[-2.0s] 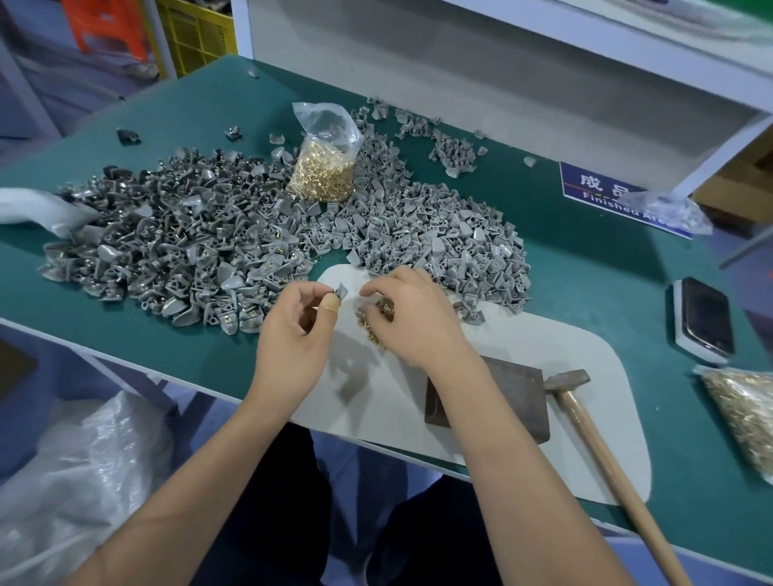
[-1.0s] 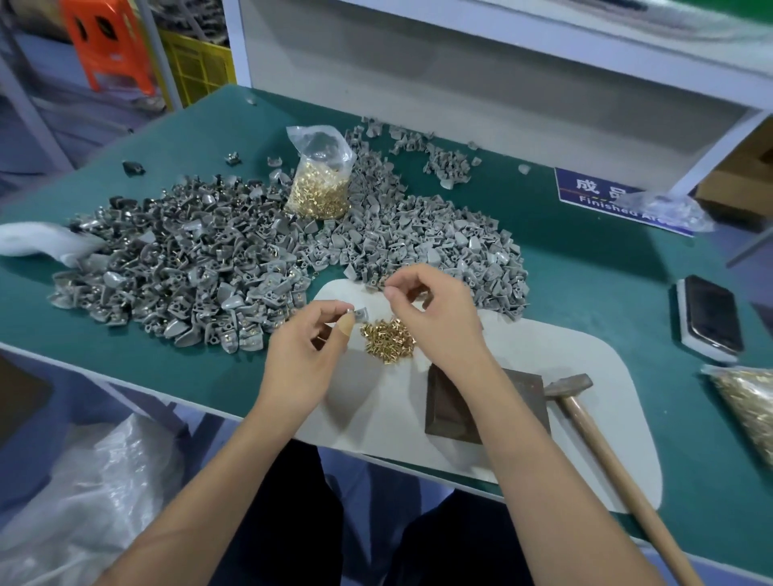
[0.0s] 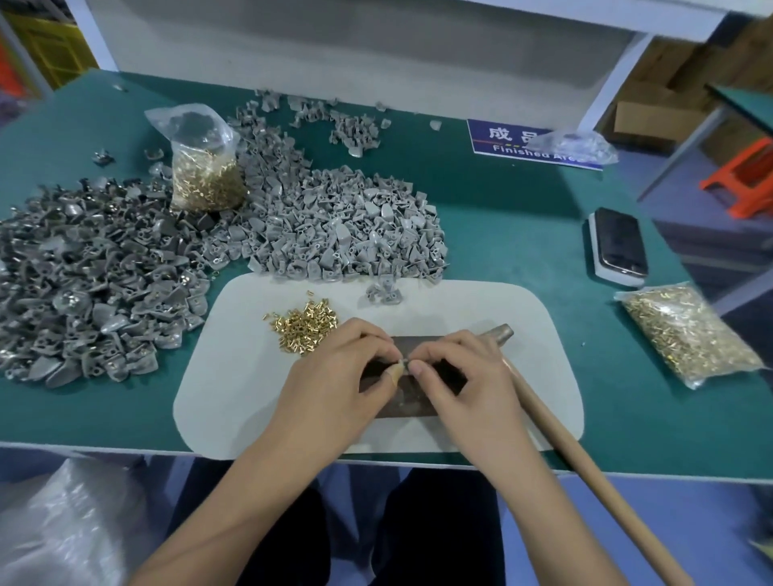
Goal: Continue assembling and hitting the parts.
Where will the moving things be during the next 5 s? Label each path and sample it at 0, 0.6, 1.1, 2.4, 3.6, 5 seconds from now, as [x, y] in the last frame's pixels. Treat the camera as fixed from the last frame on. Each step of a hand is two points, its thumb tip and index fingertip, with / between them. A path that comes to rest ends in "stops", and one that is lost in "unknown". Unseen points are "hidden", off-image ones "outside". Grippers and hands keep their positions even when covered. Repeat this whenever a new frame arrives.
wooden-handled hammer: [565, 443] [565, 443] [565, 443] [449, 347] [451, 359] [550, 417]
right hand: [415, 366]/[409, 364] [417, 362]/[406, 366] [480, 352]/[470, 338] [464, 364]/[453, 340] [465, 379]/[457, 348] [513, 374]/[502, 330]

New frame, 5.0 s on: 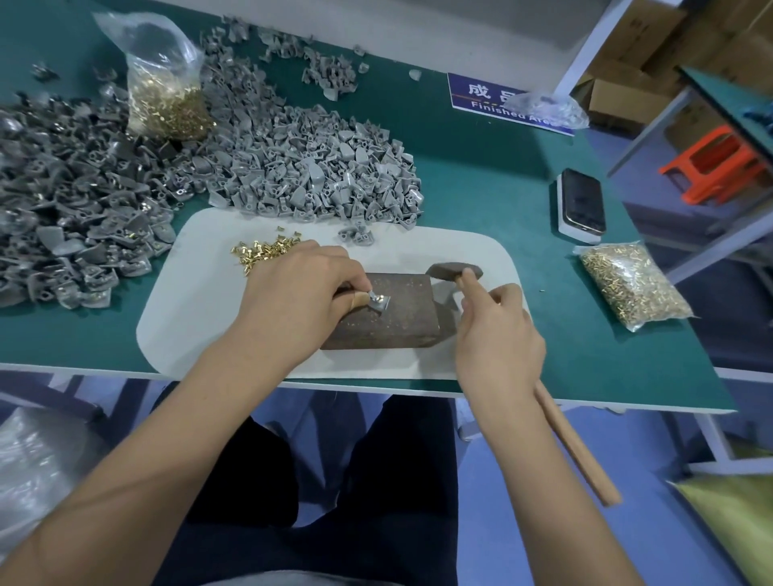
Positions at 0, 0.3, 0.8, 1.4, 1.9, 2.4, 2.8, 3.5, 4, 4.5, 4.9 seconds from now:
wooden-handled hammer: [507, 350] [502, 355] [494, 362] stops
small grey plastic clip: [378, 302] [381, 302] [223, 289] [112, 306] [117, 307] stops
left hand: [372, 286]/[367, 284] [369, 293]/[369, 289] [206, 301]/[207, 294] [96, 322]/[92, 315] [188, 273]/[194, 271] [248, 233]/[253, 221] [275, 197]/[263, 172] [297, 200]/[278, 173] [303, 221]/[296, 186] [255, 209]/[273, 186] [253, 210]/[282, 217]
right hand: [476, 311]/[468, 271] [442, 284]/[438, 264] [230, 292]/[222, 271] [121, 306]/[112, 301] [263, 226]/[255, 230] [311, 205]/[306, 216] [329, 204]/[334, 186] [357, 185]/[363, 166] [363, 219]/[345, 197] [378, 232]/[373, 234] [364, 243]/[367, 226]

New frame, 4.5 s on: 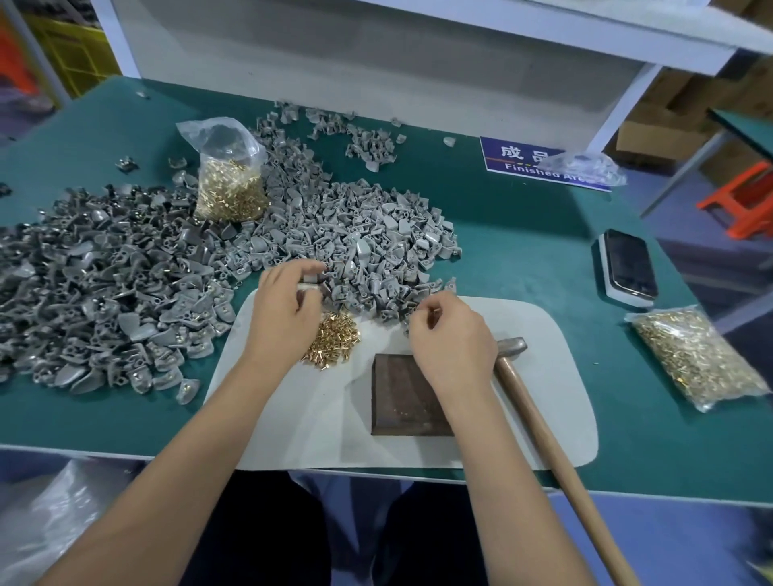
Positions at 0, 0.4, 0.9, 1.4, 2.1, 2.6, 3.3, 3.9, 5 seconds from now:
small grey plastic clip: hidden hidden hidden hidden [318, 272] [331, 284] [338, 288] [343, 290] [357, 304]
left hand: [308, 288]/[325, 266] [307, 291]/[334, 297] [335, 305]/[351, 312] [377, 329]/[372, 298] [316, 276]/[319, 253] [332, 289]/[335, 277] [338, 295]/[342, 285] [342, 297]/[343, 285] [351, 310]/[354, 295]
right hand: [426, 310]/[420, 310] [411, 318]/[413, 301] [396, 318]/[405, 314] [397, 312]/[390, 303] [383, 324]/[372, 324] [385, 331]/[351, 330] [389, 326]/[368, 324] [363, 329]/[366, 333] [367, 304]/[362, 301]

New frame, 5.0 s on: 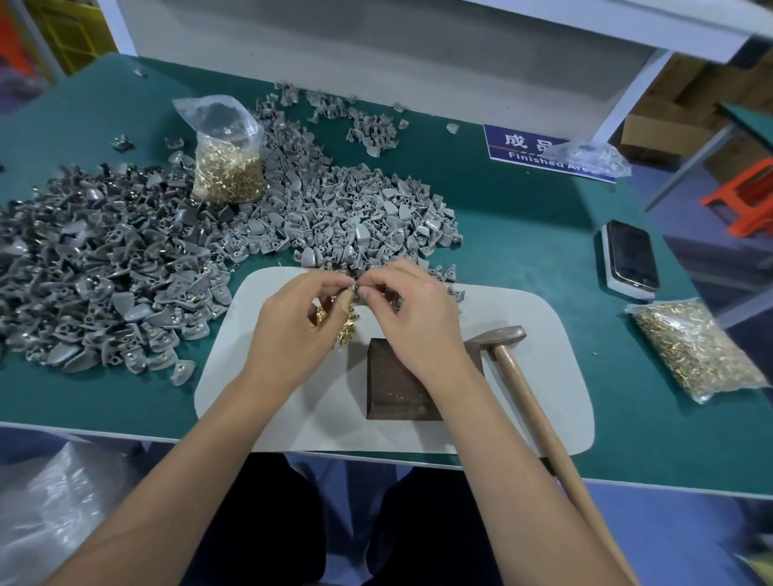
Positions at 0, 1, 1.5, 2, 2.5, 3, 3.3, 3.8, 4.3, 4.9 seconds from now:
small grey plastic clip: [355, 288] [354, 290] [355, 290] [352, 291] [352, 289] [386, 316] [432, 365] [415, 367] stops
left hand: [348, 294]/[352, 278] [346, 296]/[350, 281] [347, 293]/[350, 279] [343, 298]/[344, 284] [343, 296]/[344, 280] [380, 324]/[384, 309] [423, 368]/[431, 362] [412, 374]/[411, 365] [417, 375]/[411, 370] [419, 373]/[414, 365]
right hand: [365, 288]/[360, 285] [365, 290]/[359, 286] [366, 287]/[362, 284] [363, 290]/[360, 290] [364, 291]/[358, 292] [404, 317]/[398, 319] [439, 369]/[434, 368] [418, 355]/[414, 355] [430, 369]/[429, 380] [430, 361]/[426, 368]

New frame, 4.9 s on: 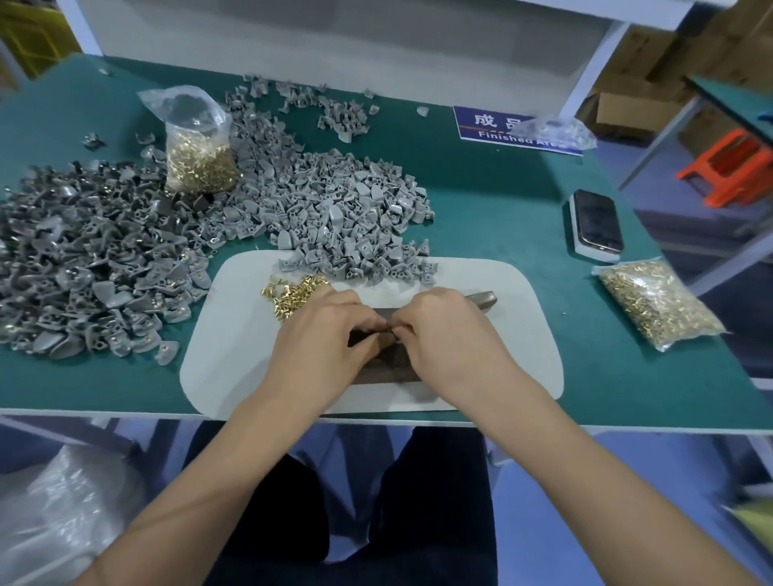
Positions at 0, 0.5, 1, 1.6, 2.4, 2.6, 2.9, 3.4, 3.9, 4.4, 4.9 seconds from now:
wooden-handled hammer: [482, 300] [482, 300] [523, 305] [446, 338] [457, 330] [467, 328] [563, 385] [527, 391] stops
small grey plastic clip: [391, 331] [396, 334] [397, 334] [396, 336] [397, 335] [398, 335] [397, 337] [382, 349] [201, 375] [169, 351] [166, 353]
left hand: [392, 337]/[387, 330] [393, 331]/[386, 334] [389, 335]/[386, 333] [383, 337]/[385, 336] [385, 336]/[385, 331] [383, 335]/[385, 332] [384, 335]/[385, 333] [366, 361]/[365, 356] [177, 395]/[173, 387] [152, 367]/[141, 368] [294, 312]/[293, 313]
right hand: [402, 326]/[399, 333] [471, 298]/[458, 297] [517, 305]/[513, 317] [453, 334]/[436, 333] [467, 333]/[450, 326] [475, 331]/[461, 326] [532, 342]/[531, 342] [404, 344]/[407, 352] [204, 376]/[209, 365] [180, 368]/[172, 339] [371, 292]/[364, 288]

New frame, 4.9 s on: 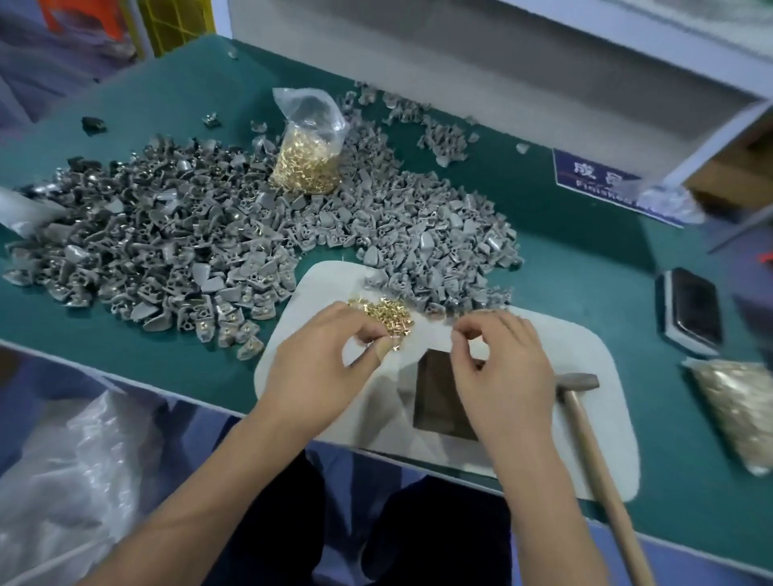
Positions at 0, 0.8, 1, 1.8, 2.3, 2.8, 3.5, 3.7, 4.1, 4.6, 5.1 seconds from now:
small grey plastic clip: hidden [445, 312] [425, 300] [339, 318] [349, 328] [350, 328] [376, 349] [433, 362] [499, 402] [495, 399] [492, 399]
left hand: [385, 341]/[383, 342] [445, 313]/[450, 308] [420, 306]/[424, 294] [333, 323]/[346, 303] [346, 333]/[341, 324] [346, 334]/[345, 330] [372, 349]/[367, 339] [425, 364]/[423, 352] [487, 403]/[492, 399] [487, 401]/[497, 398] [477, 399]/[487, 393]
right hand: [462, 337]/[457, 333] [483, 356]/[486, 354] [482, 354]/[484, 354] [408, 315]/[408, 321] [383, 319]/[386, 304] [377, 322]/[376, 319] [449, 311]/[454, 301] [495, 333]/[493, 321] [521, 390]/[519, 385] [502, 397]/[495, 399] [510, 380]/[498, 387]

